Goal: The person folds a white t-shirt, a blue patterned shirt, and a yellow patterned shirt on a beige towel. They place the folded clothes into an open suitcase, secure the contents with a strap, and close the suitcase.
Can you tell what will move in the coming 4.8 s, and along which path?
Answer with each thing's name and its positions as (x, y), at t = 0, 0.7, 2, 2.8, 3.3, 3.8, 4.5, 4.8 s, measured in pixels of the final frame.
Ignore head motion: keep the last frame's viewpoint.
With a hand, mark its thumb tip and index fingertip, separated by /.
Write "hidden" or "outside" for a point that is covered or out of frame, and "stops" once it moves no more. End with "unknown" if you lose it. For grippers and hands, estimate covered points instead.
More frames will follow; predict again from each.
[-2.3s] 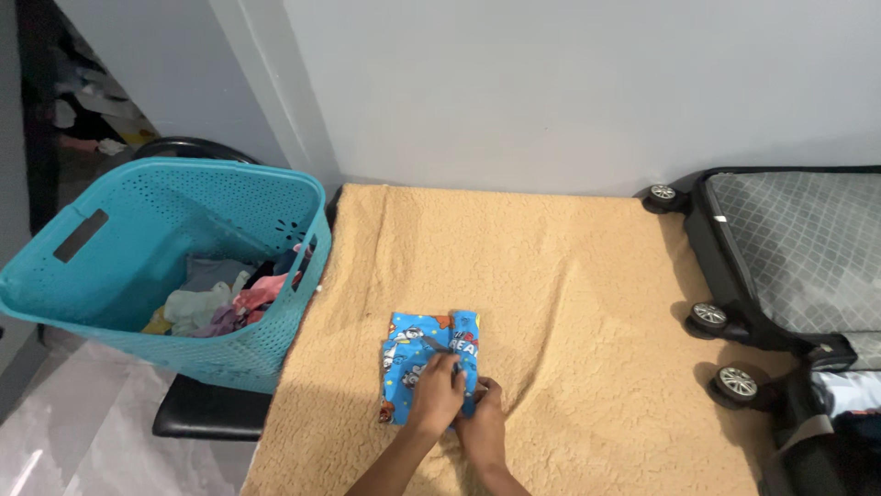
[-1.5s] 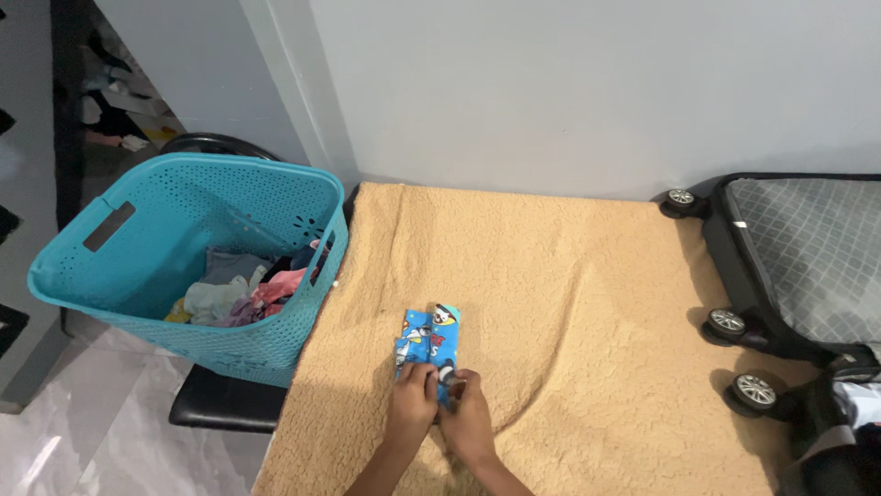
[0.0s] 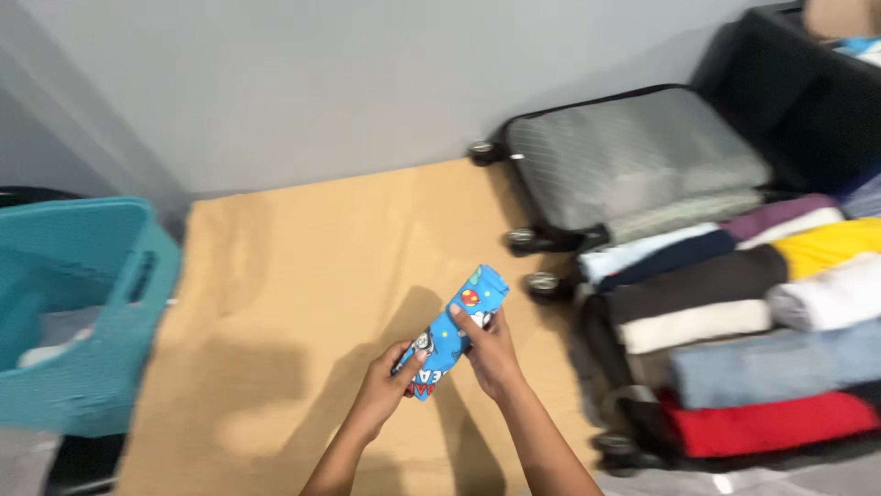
blue patterned shirt: (449, 335) (641, 320) (684, 334) (722, 337) hidden hidden hidden hidden
left hand: (423, 354)/(426, 351) (564, 337)/(556, 302) (532, 324)/(533, 307) (449, 301)/(450, 289) (340, 312)/(340, 300) (287, 352)/(287, 344) (267, 380)/(266, 370) (238, 382)/(239, 371)
right hand: (457, 310)/(468, 296) (661, 305)/(684, 298) (667, 326)/(730, 319) (646, 257)/(680, 240) (491, 249)/(499, 232) (417, 282)/(416, 267) (400, 303)/(396, 294) (419, 321)/(415, 312)

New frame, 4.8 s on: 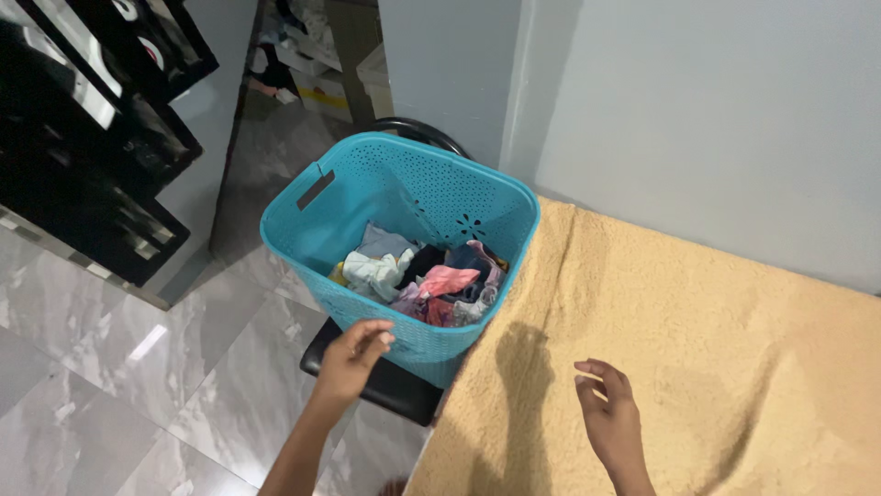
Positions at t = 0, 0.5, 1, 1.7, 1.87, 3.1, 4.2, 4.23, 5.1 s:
yellow cartoon-print pants: (337, 274) (337, 274) (337, 274) hidden hidden (450, 289) (543, 299) (545, 299) (682, 342)
left hand: (387, 338)/(391, 326) (417, 294)/(419, 283) (476, 323)/(476, 315) (432, 359)/(432, 356) (416, 380)/(415, 365) (459, 250)/(470, 254) (408, 146)/(438, 131) (412, 147)/(440, 132) (470, 199)/(479, 197)
right hand: (582, 380)/(580, 366) (595, 383)/(592, 368) (592, 388)/(590, 376) (583, 438)/(583, 425) (582, 435)/(583, 423) (557, 355)/(557, 343) (629, 371)/(613, 365) (638, 367)/(621, 362) (861, 375)/(799, 352)

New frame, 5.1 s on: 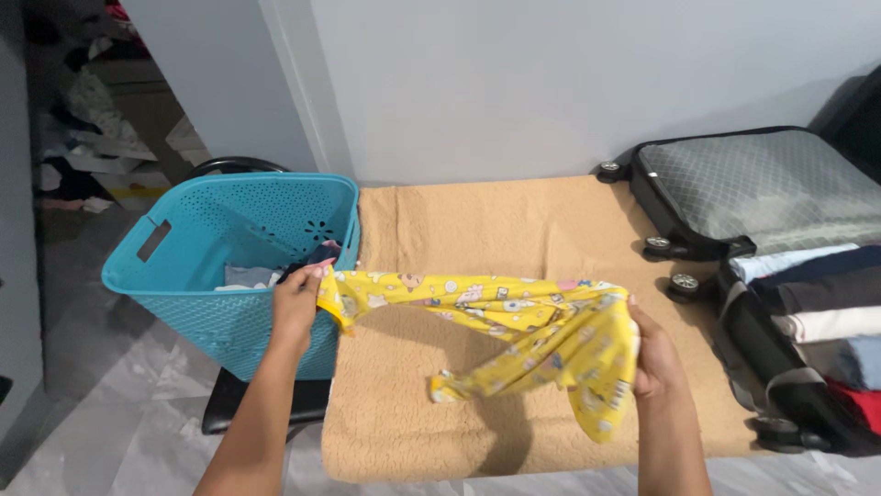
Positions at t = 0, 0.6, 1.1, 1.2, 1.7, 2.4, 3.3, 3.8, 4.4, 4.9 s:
yellow cartoon-print pants: (516, 324) (464, 351) (438, 364) (432, 355) (421, 353) (421, 341) (452, 355) (448, 379) (455, 397) (449, 394)
left hand: (321, 270)/(330, 266) (491, 330)/(491, 300) (468, 294)/(460, 298) (450, 294)/(437, 299) (411, 291)/(406, 273) (381, 289)/(379, 271) (443, 325)/(429, 296) (437, 330)/(443, 324) (445, 358)/(448, 344) (430, 366)/(441, 347)
right hand: (632, 298)/(597, 297) (513, 299)/(499, 282) (477, 326)/(475, 314) (489, 312)/(482, 302) (447, 301)/(447, 281) (453, 304)/(448, 294) (466, 287)/(453, 287) (478, 347)/(472, 341) (476, 371)/(476, 363) (461, 385)/(460, 380)

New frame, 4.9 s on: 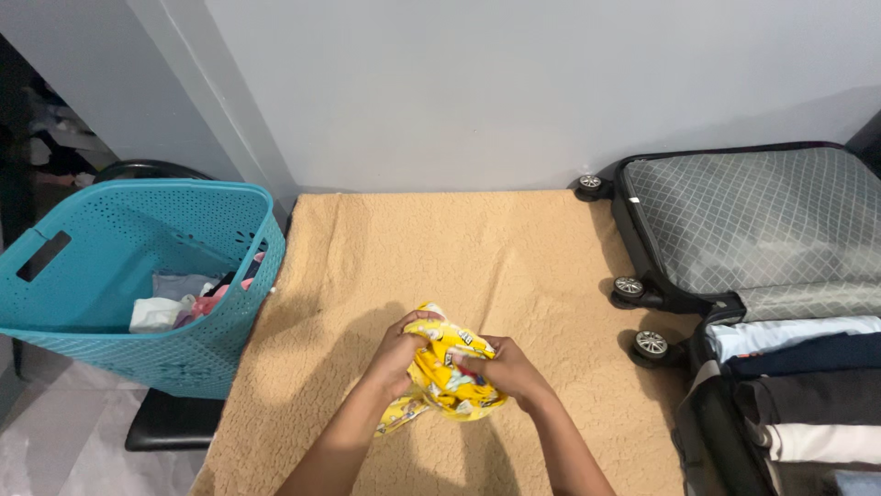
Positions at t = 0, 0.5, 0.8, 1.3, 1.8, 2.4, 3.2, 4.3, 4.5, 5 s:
yellow cartoon-print pants: (447, 369) (454, 374) (452, 377) (451, 377) (463, 380) (474, 309) (427, 329) (428, 339) stops
left hand: (429, 340)/(441, 322) (437, 349)/(440, 334) (437, 349)/(443, 328) (433, 351)/(446, 347) (454, 329)/(464, 333) (270, 241)/(266, 237) (422, 300)/(417, 277) (429, 328)/(422, 309) (408, 315)/(414, 300) (420, 330)/(415, 315)
right hand: (459, 360)/(459, 355) (471, 346)/(460, 339) (468, 357)/(465, 348) (464, 372)/(457, 356) (486, 345)/(462, 340) (570, 319)/(562, 294) (448, 257)/(430, 251) (482, 295)/(465, 297) (450, 318)/(443, 318) (470, 313)/(450, 315)

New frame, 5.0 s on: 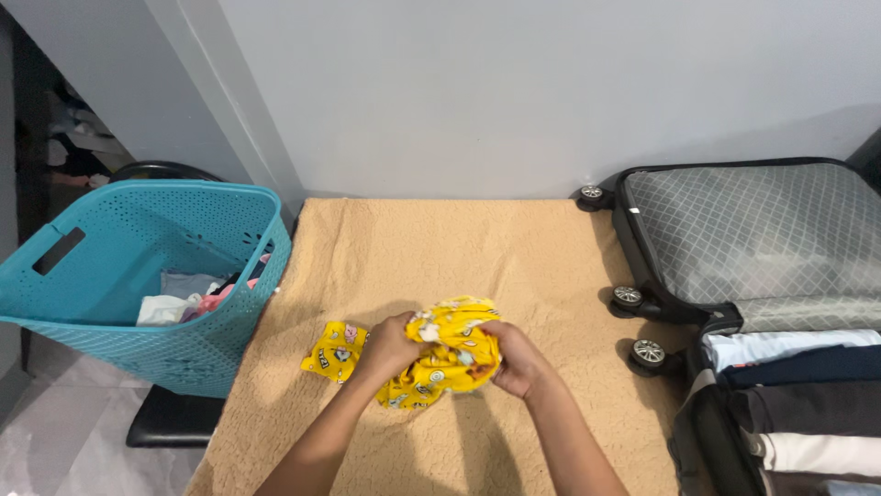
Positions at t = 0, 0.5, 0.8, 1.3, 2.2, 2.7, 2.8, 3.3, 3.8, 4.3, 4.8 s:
yellow cartoon-print pants: (438, 354) (447, 358) (443, 361) (443, 367) (441, 350) (413, 275) (403, 281) (397, 323) (385, 330) (385, 306) (405, 281)
left hand: (429, 338)/(425, 323) (450, 359)/(446, 338) (433, 336)/(441, 330) (434, 357)/(432, 346) (444, 332)/(439, 331) (138, 249)/(175, 242) (126, 255)/(160, 249) (146, 298)/(181, 290) (141, 302)/(171, 290) (152, 306)/(178, 294) (186, 352)/(199, 335)
right hand: (480, 323)/(460, 325) (492, 331)/(473, 330) (458, 376)/(457, 359) (474, 357)/(460, 354) (456, 317)/(443, 325) (566, 225)/(568, 226) (562, 225)/(556, 231) (548, 289)/(546, 277) (555, 298)/(553, 303) (561, 214)/(547, 225) (602, 229)/(591, 233)

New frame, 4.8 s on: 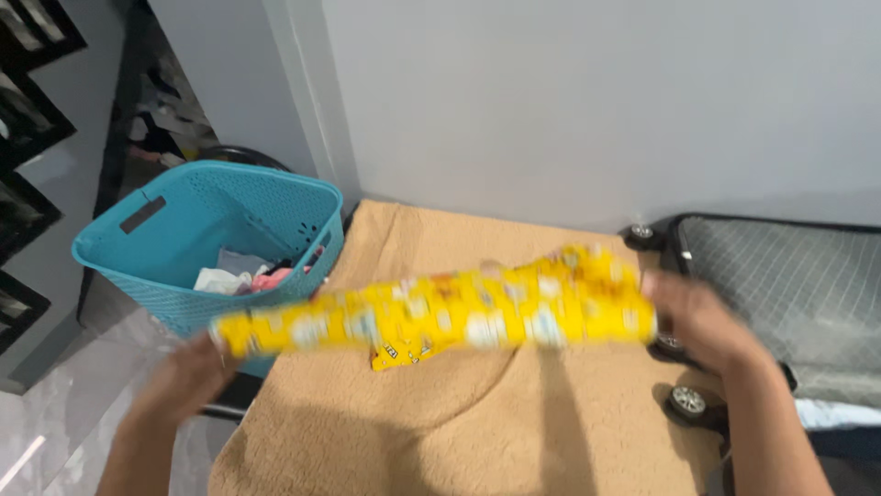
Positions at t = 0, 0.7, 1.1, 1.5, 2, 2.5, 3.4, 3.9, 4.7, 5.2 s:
yellow cartoon-print pants: (447, 310) (477, 420) (474, 445) (496, 451) (480, 446) (479, 456) (483, 438) (459, 458) (451, 447) (448, 447)
left hand: (232, 344)/(246, 329) (297, 457)/(285, 467) (320, 396)/(321, 394) (375, 362)/(376, 369) (331, 334)/(339, 332) (352, 357)/(346, 381) (333, 294)/(336, 293) (260, 441)/(266, 456) (295, 464)/(277, 469) (309, 410)/(296, 414)
right hand: (653, 290)/(640, 291) (623, 459)/(628, 471) (615, 429)/(613, 439) (615, 408)/(610, 413) (650, 423)/(651, 412) (640, 426)/(638, 426) (643, 410)/(645, 398) (642, 465)/(645, 461) (606, 459)/(621, 455) (590, 434)/(609, 446)

